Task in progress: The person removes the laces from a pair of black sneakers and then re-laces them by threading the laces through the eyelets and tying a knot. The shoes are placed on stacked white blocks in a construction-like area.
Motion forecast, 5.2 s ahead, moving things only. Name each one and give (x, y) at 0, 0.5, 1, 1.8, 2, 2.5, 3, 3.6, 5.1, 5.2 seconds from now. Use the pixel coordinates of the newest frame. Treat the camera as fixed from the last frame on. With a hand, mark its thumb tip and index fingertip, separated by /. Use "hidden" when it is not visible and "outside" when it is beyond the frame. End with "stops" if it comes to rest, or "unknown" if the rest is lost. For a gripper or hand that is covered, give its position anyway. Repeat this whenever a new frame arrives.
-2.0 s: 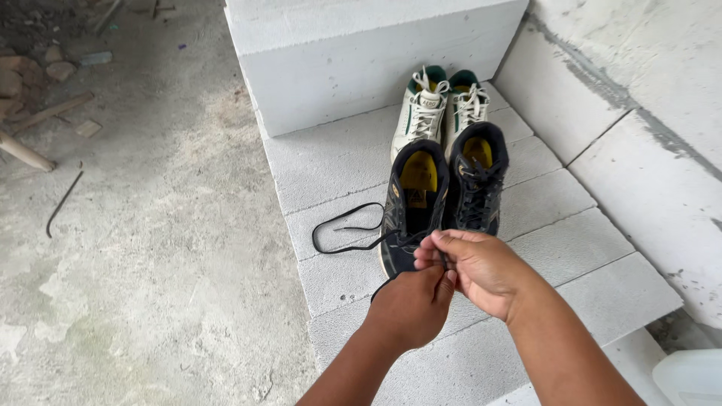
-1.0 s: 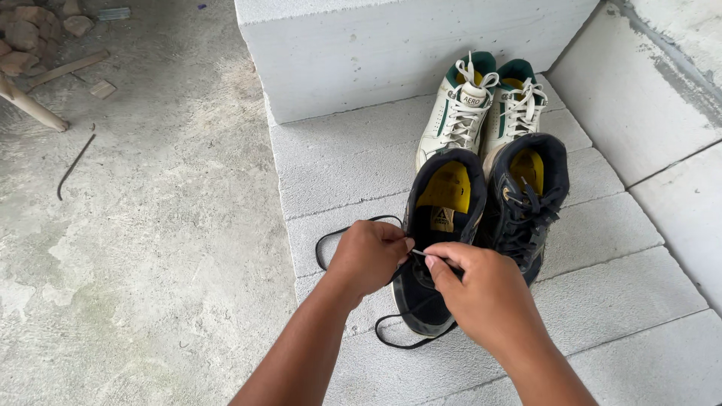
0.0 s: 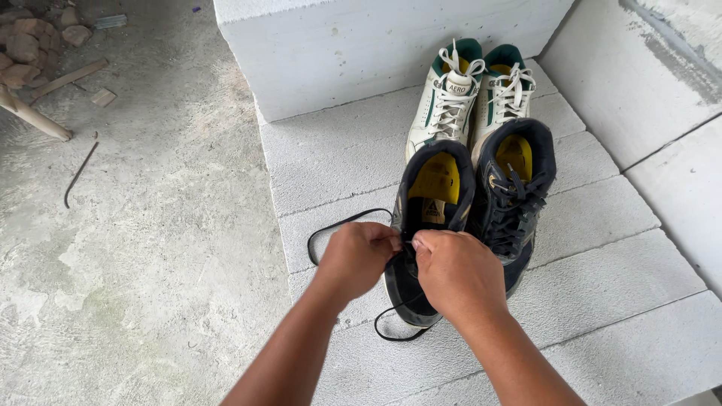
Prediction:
black shoelace: (406, 254) (403, 254) (396, 256) (404, 252) (400, 243) (392, 242) (407, 240) (436, 238) (415, 252) (416, 254)
left hand: (394, 241)/(398, 239) (390, 245)/(398, 242) (393, 244)/(391, 244) (408, 258)/(395, 251) (362, 211)/(366, 220) (398, 271)/(382, 258) (463, 156)/(457, 160) (455, 234)/(508, 133) (439, 210)/(436, 225) (446, 222)/(434, 246)
right hand: (418, 243)/(417, 245) (415, 238)/(419, 256) (405, 241)/(410, 249) (457, 249)/(452, 224) (458, 243)/(457, 240) (453, 240)/(448, 237) (427, 223)/(427, 201) (477, 182)/(469, 213) (440, 220)/(424, 225) (444, 216)/(446, 224)

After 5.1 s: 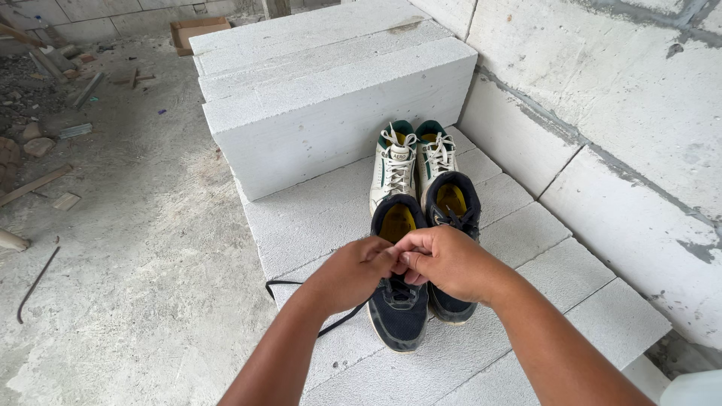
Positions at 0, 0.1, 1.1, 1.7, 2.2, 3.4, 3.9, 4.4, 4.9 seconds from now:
black shoelace: (386, 282) (387, 285) (398, 293) (416, 280) (417, 282) (423, 246) (409, 264) (402, 282) (389, 278)
left hand: (397, 248)/(398, 260) (404, 257)/(400, 278) (408, 278)/(411, 279) (400, 255)/(408, 240) (477, 230)/(469, 231) (411, 190)/(434, 214) (427, 240)/(420, 239) (378, 265)/(374, 277) (371, 267)/(374, 276)
right hand: (398, 254)/(389, 261) (402, 252)/(404, 258) (422, 267)/(422, 283) (443, 248)/(439, 255) (446, 247)/(435, 251) (448, 200)/(442, 199) (422, 215)/(414, 214) (401, 265)/(402, 267) (380, 273)/(384, 265)

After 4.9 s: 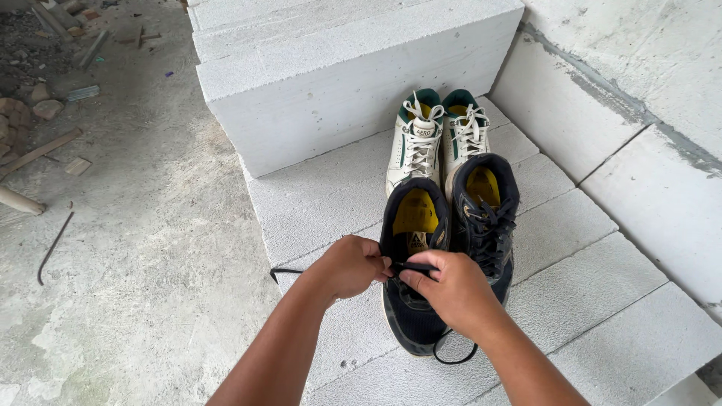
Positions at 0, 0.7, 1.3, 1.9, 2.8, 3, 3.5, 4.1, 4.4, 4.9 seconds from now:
black sneaker with yellow insole: (414, 266) (416, 268) (414, 264) (418, 270) (419, 267) (424, 270) (418, 270) (413, 281) stops
black shoelace: (408, 276) (409, 283) (407, 284) (387, 276) (381, 267) (391, 271) (389, 267) (365, 287) (375, 284) (401, 283)
left hand: (387, 262)/(391, 271) (390, 262)/(393, 270) (387, 271)/(388, 270) (379, 271)/(373, 241) (366, 277)/(357, 266) (363, 280)/(375, 266) (370, 274)/(378, 260) (395, 174)/(383, 211) (417, 162)/(403, 145) (427, 176)/(432, 194)
right hand: (398, 272)/(404, 261) (409, 257)/(412, 260) (404, 249)/(404, 259) (444, 250)/(429, 246) (457, 245)/(437, 246) (453, 247)/(437, 243) (452, 251)/(433, 253) (415, 234)/(398, 201) (414, 224)/(403, 167) (457, 252)/(455, 244)

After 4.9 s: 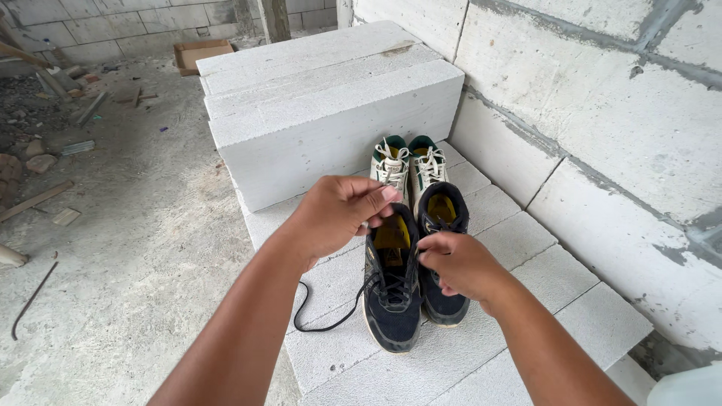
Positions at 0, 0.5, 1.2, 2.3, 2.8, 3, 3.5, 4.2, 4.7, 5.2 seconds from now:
black shoelace: (378, 274) (391, 284) (403, 295) (392, 294) (427, 268) (413, 258) (414, 257) (409, 266) (408, 276) (391, 276)
left hand: (391, 194)/(397, 209) (391, 262)/(389, 265) (409, 271)/(408, 271) (372, 257)/(384, 251) (395, 237)/(398, 236) (436, 205)/(433, 196) (404, 181)/(432, 191) (396, 222)/(385, 239) (387, 253)/(382, 226) (397, 253)/(399, 251)
right hand: (423, 258)/(421, 253) (409, 267)/(421, 282) (419, 266)/(417, 280) (432, 274)/(433, 282) (488, 199)/(491, 197) (444, 194)/(437, 182) (443, 202)/(431, 190) (427, 211)/(418, 211) (421, 243)/(417, 250) (410, 263)/(409, 261)

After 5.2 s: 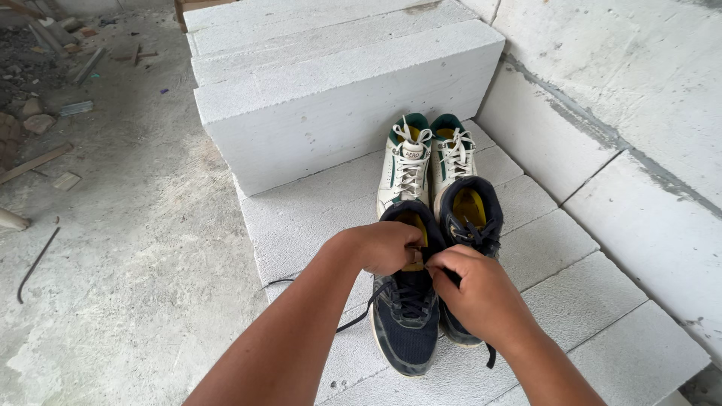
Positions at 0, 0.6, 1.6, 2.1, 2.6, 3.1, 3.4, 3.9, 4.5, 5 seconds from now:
black shoelace: (408, 290) (405, 291) (396, 294) (400, 305) (389, 297) (387, 293) (382, 292) (367, 273) (348, 276) (370, 280)
left hand: (416, 259)/(418, 255) (418, 256)/(415, 253) (400, 260)/(412, 243) (401, 260)/(375, 243) (375, 266)/(377, 270) (379, 265)/(379, 274) (375, 275)/(370, 270) (290, 239)/(285, 246) (190, 254)/(172, 249) (358, 263)/(358, 266)
right hand: (433, 277)/(431, 272) (429, 293)/(437, 295) (407, 292)/(408, 282) (415, 253)/(415, 253) (395, 279)/(395, 278) (396, 281)/(396, 271) (392, 268)/(391, 248) (434, 268)/(407, 241) (412, 262)/(406, 255) (417, 263)/(410, 255)

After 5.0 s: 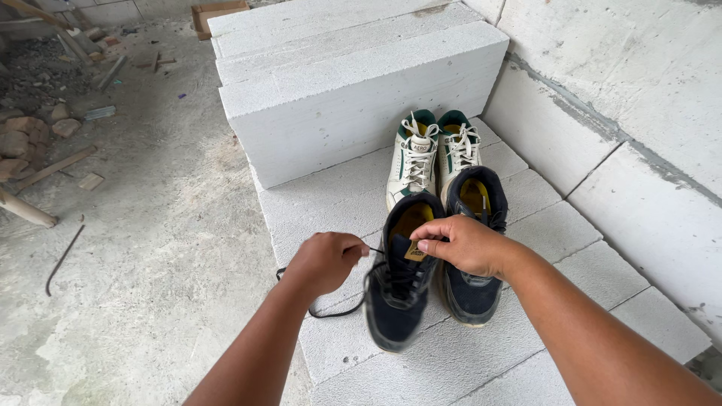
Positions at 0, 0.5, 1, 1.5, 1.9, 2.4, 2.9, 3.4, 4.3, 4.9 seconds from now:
black sneaker with yellow insole: (404, 271) (400, 271) (412, 276) (420, 279) (420, 279) (420, 279) (417, 274) (420, 273) (424, 272) (425, 277)
black shoelace: (376, 263) (369, 263) (380, 270) (401, 231) (410, 261) (393, 275) (403, 277) (413, 276) (416, 275) (420, 282)
left hand: (365, 246)/(365, 251) (364, 276)/(358, 275) (370, 276)/(365, 270) (395, 165)/(426, 152) (416, 132)/(415, 168) (400, 245)/(399, 247) (407, 269)/(404, 264) (401, 271)/(402, 271) (422, 272)/(421, 268) (429, 278)/(425, 276)
right hand: (419, 246)/(413, 241) (418, 250)/(419, 224) (436, 245)/(434, 230) (454, 188)/(448, 207) (456, 231)/(451, 245) (448, 247)/(447, 228) (426, 270)/(430, 263) (422, 268)/(430, 274) (436, 266)/(431, 270) (437, 271)/(438, 275)

